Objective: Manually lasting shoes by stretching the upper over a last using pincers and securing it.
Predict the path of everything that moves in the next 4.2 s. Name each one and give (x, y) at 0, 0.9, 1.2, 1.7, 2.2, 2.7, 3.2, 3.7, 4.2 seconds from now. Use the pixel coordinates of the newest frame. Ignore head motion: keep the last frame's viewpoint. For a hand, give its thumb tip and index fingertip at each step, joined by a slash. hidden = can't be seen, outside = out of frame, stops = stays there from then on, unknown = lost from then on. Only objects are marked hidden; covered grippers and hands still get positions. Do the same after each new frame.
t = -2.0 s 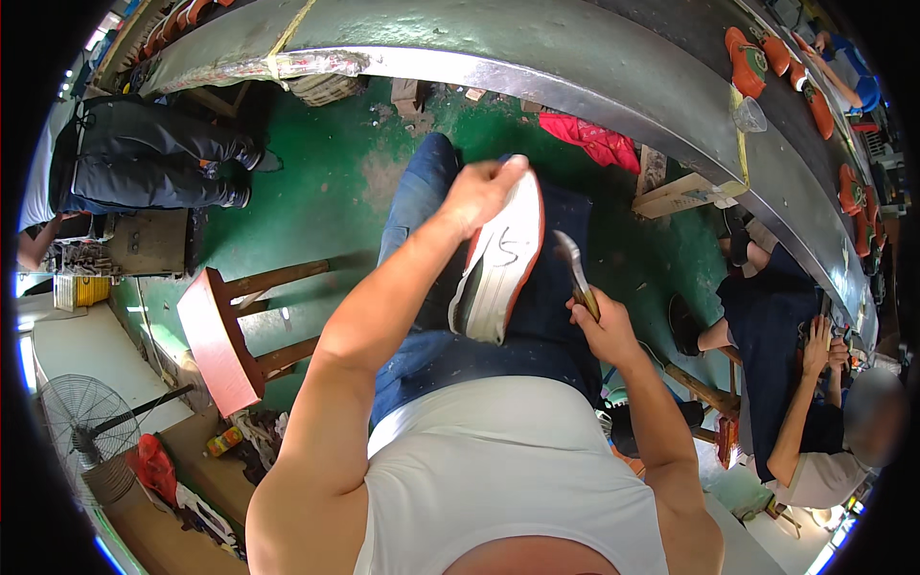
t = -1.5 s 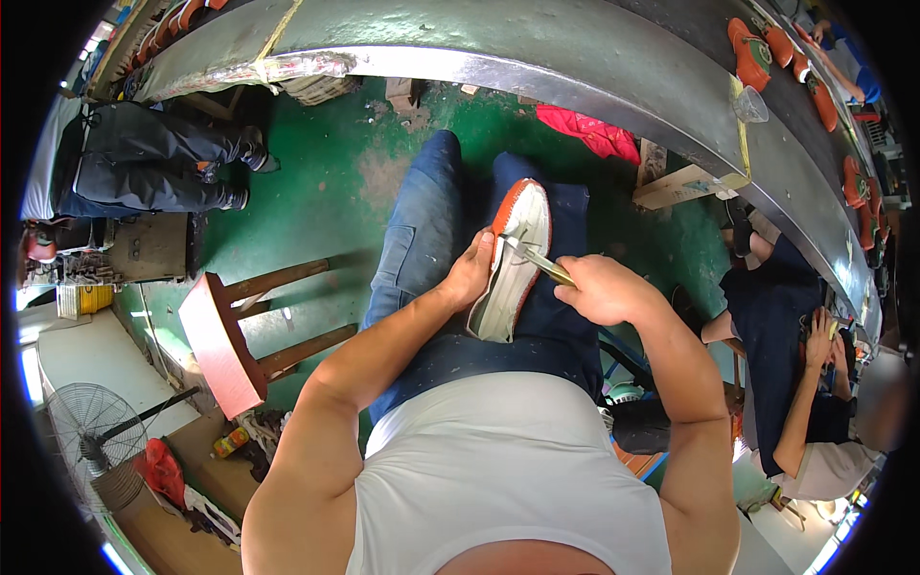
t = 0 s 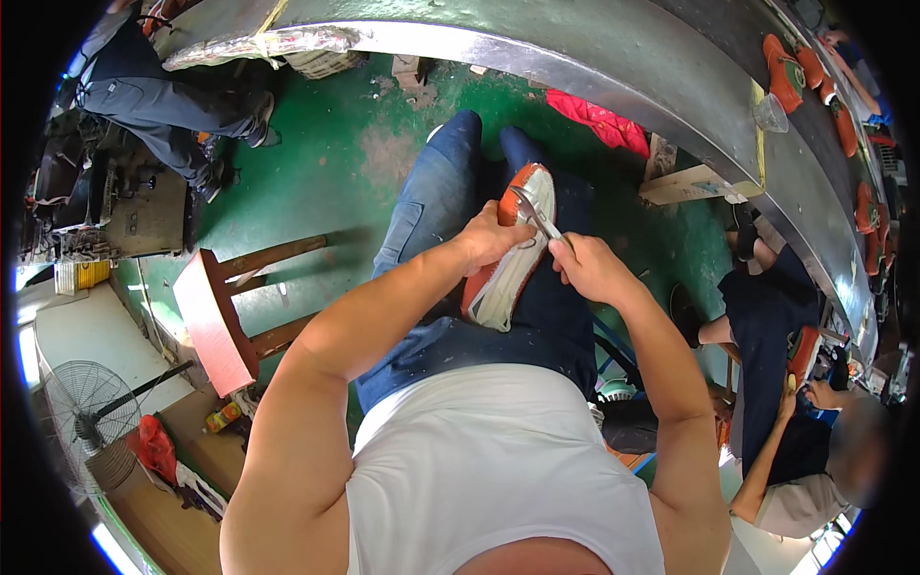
metal lasting pincers: (540, 220) (517, 317) (538, 321) (571, 270) (536, 297) stops
orange shoe on green last: (509, 247) (515, 241) (520, 248) (499, 250) (481, 251) (473, 234) (487, 253) (490, 243) (485, 210)
left hand: (533, 230)/(511, 216) (516, 262)/(493, 213) (507, 291)/(481, 227) (490, 276)/(484, 228) (447, 208)/(502, 211) (439, 211)/(499, 203) (479, 194)/(494, 206) (499, 204)/(482, 202) (447, 183)/(490, 182)
right hand: (559, 235)/(564, 255) (551, 338)/(556, 324) (565, 352)/(570, 352) (569, 306)/(563, 321) (538, 318)/(548, 289) (522, 270)/(529, 230) (513, 194)/(485, 198) (514, 194)/(497, 195) (496, 287)/(528, 211)

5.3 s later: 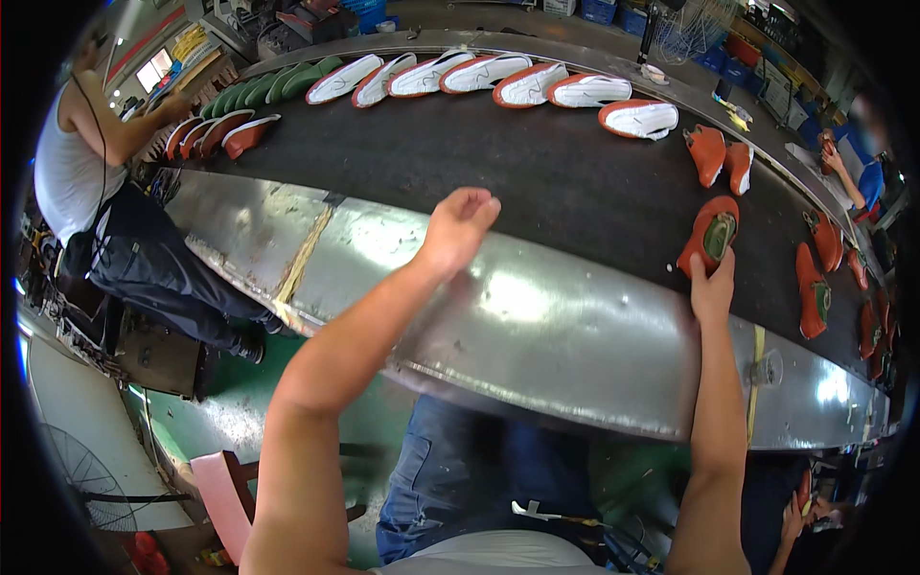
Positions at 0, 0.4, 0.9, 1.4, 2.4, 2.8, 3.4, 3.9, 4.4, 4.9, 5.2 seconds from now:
metal lasting pincers: (553, 516) (553, 516) (553, 516) (553, 516) (524, 527) (587, 508) (553, 466) (533, 478) (573, 441) (564, 560) (566, 461)
orange shoe on green last: (710, 237) (703, 231) (708, 232) (712, 230) (752, 341) stops
orange shoe on green last: (530, 85) (530, 85) (517, 85) (475, 138) (455, 516) (480, 569) outside (500, 574) outside outside outside
orange shoe on green last: (484, 72) (484, 72) (498, 64) (440, 109) (331, 320) stops
left hand: (493, 201)/(486, 198) (515, 95)/(479, 100) (491, 87)/(466, 86) (429, 141)/(405, 144) (450, 428)/(430, 340) (487, 525)/(485, 481) (493, 528)/(505, 493) (515, 522)/(520, 482) outside/(468, 570) outside outside
right hand: (698, 254)/(723, 237) (699, 272)/(720, 239) (701, 277)/(722, 240) (687, 264)/(716, 235) outside/(551, 557) outside/(563, 568) (539, 556)/(537, 550) (533, 565)/(542, 547) outside/(531, 551) outside (507, 574)/(521, 550)

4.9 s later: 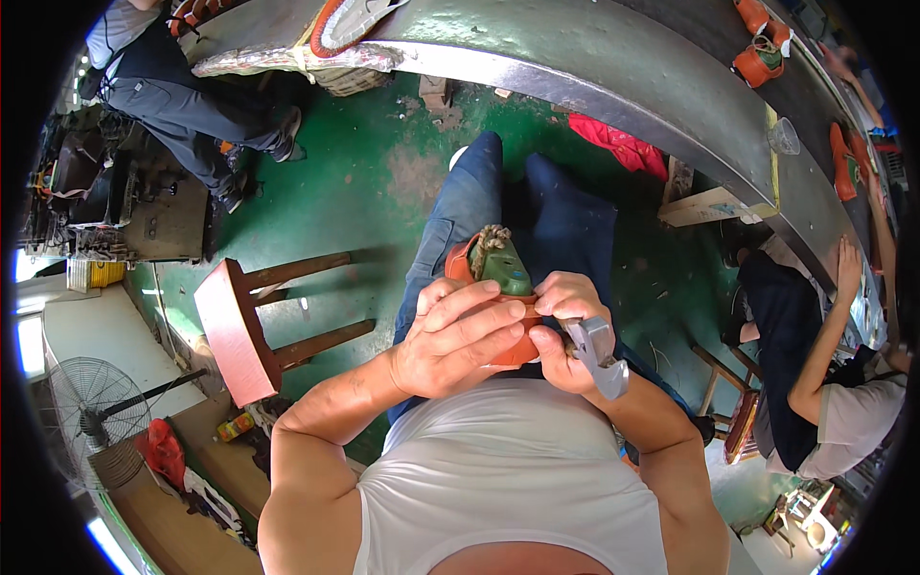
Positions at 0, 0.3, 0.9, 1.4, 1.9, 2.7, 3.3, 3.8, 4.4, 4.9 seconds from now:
metal lasting pincers: (592, 352) (594, 235) (580, 300) (563, 290) (577, 269) (581, 236) (570, 292) (637, 241) (573, 283) (554, 290)
orange shoe on green last: (494, 295) (502, 282) (551, 269) (544, 267) (553, 266) (553, 272) (543, 265) stops
left hand: (503, 352)/(517, 327) (495, 298)/(509, 230) (523, 291)/(512, 286) (530, 260)/(537, 236) (543, 267)/(542, 223) (545, 275)/(540, 225) (541, 258)/(527, 232) (522, 254)/(544, 218) (517, 269)/(538, 246) (519, 264)/(521, 248)
right hand: (529, 325)/(552, 306) (549, 287)/(565, 251) (590, 335)/(589, 316) (572, 320)/(576, 312) (572, 302)/(571, 298) (587, 271)/(590, 283) (577, 317)/(580, 322) (641, 236)/(608, 236) (584, 315)/(592, 297) (582, 320)/(588, 309)

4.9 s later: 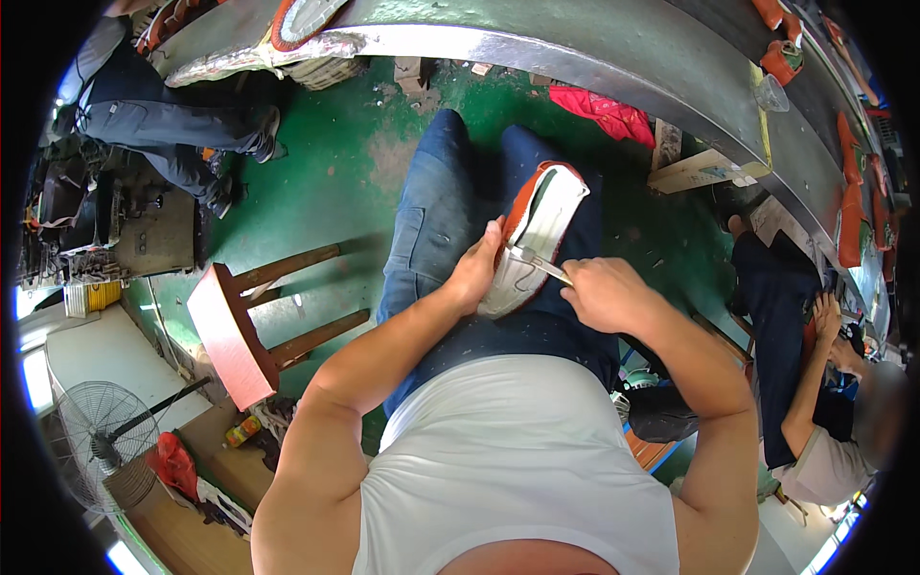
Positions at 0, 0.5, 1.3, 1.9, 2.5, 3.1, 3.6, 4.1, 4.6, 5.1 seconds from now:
metal lasting pincers: (540, 264) (559, 243) (575, 220) (594, 222) (586, 214) (579, 335) stops
orange shoe on green last: (530, 240) (534, 229) (534, 233) (512, 231) (508, 231) (524, 221) (526, 243) (542, 240) (522, 267) (560, 62)
left hand: (503, 240)/(506, 224) (513, 235)/(510, 207) (523, 249)/(518, 202) (508, 265)/(491, 192) (505, 258)/(488, 191) (508, 217)/(498, 135) (497, 226)/(503, 163) (525, 271)/(505, 177) (503, 176)/(535, 218) (578, 232)/(506, 103)
right hand: (572, 294)/(578, 282) (582, 275)/(583, 249) (581, 250)/(589, 242) (621, 247)/(616, 210) (595, 229)/(585, 237) (546, 271)/(551, 184) (555, 298)/(567, 199) (544, 285)/(575, 198) (512, 314)/(553, 221) (587, 139)/(579, 76)

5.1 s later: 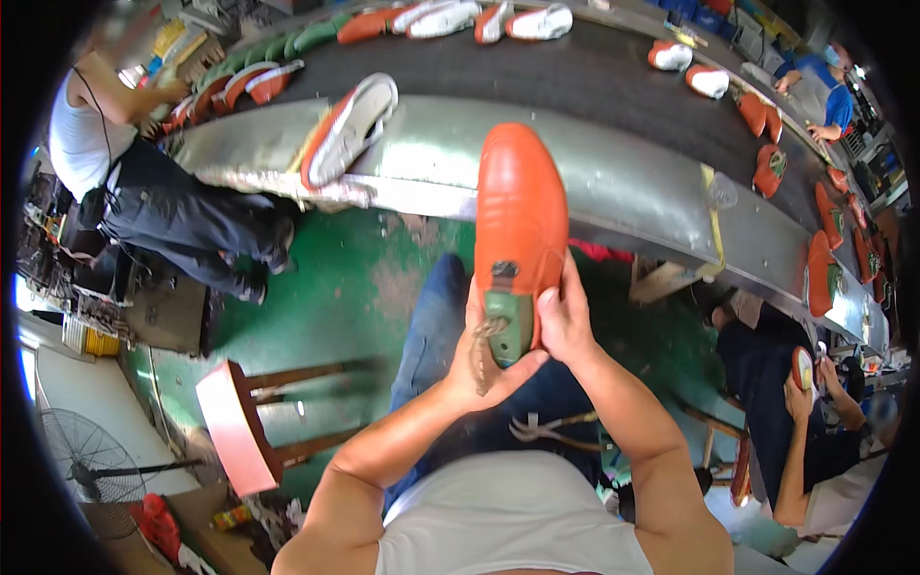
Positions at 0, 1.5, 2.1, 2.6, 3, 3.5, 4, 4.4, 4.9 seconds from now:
metal lasting pincers: (551, 430) (551, 430) (555, 426) (581, 395) (546, 357) (531, 356) (542, 339) (561, 331) (529, 372)
orange shoe on green last: (517, 237) (569, 92) stops
orange shoe on green last: (349, 129) (391, 152) (487, 364) (487, 363) (500, 365) (501, 362) (505, 359) (512, 354) (518, 356)
left hand: (542, 362)/(483, 266) (405, 130)/(402, 88) (484, 326)/(485, 292) (491, 318)/(491, 286) (505, 319)/(508, 289) (506, 309)/(510, 287) (510, 325)/(505, 295) (494, 371)/(506, 334) (499, 350)/(507, 334)
right hand: (543, 292)/(541, 233) (590, 267)/(606, 247) (571, 456)/(562, 437) (587, 428)/(577, 420) (549, 380)/(542, 379) (550, 385)/(553, 369) (545, 361)/(553, 354) (542, 365)/(559, 350) (561, 394)/(557, 372)

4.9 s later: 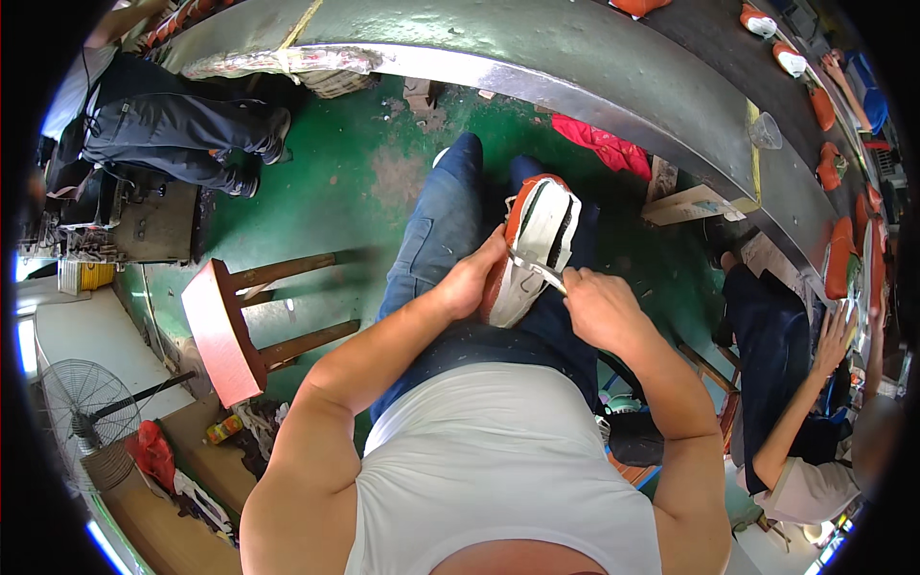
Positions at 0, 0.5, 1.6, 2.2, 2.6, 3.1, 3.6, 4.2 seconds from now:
metal lasting pincers: (540, 272) (543, 233) (602, 272) (560, 278) (556, 257) (552, 283) (568, 238) (539, 292)
orange shoe on green last: (529, 252) (522, 241) (529, 207) (524, 261) (518, 264) (518, 262) (522, 269) (516, 263)
left hand: (507, 243)/(516, 227) (510, 242)/(509, 205) (528, 212)/(509, 134) (506, 246)/(493, 254) (512, 225)/(518, 231) (531, 232)/(531, 222) (546, 249)/(529, 233) (540, 241)/(527, 228)
right hand: (570, 302)/(568, 277) (563, 266)/(568, 246) (585, 299)/(580, 288) (567, 311)/(560, 303) (574, 289)/(579, 290) (547, 300)/(535, 303) (579, 263)/(584, 278) (561, 321)/(560, 300)

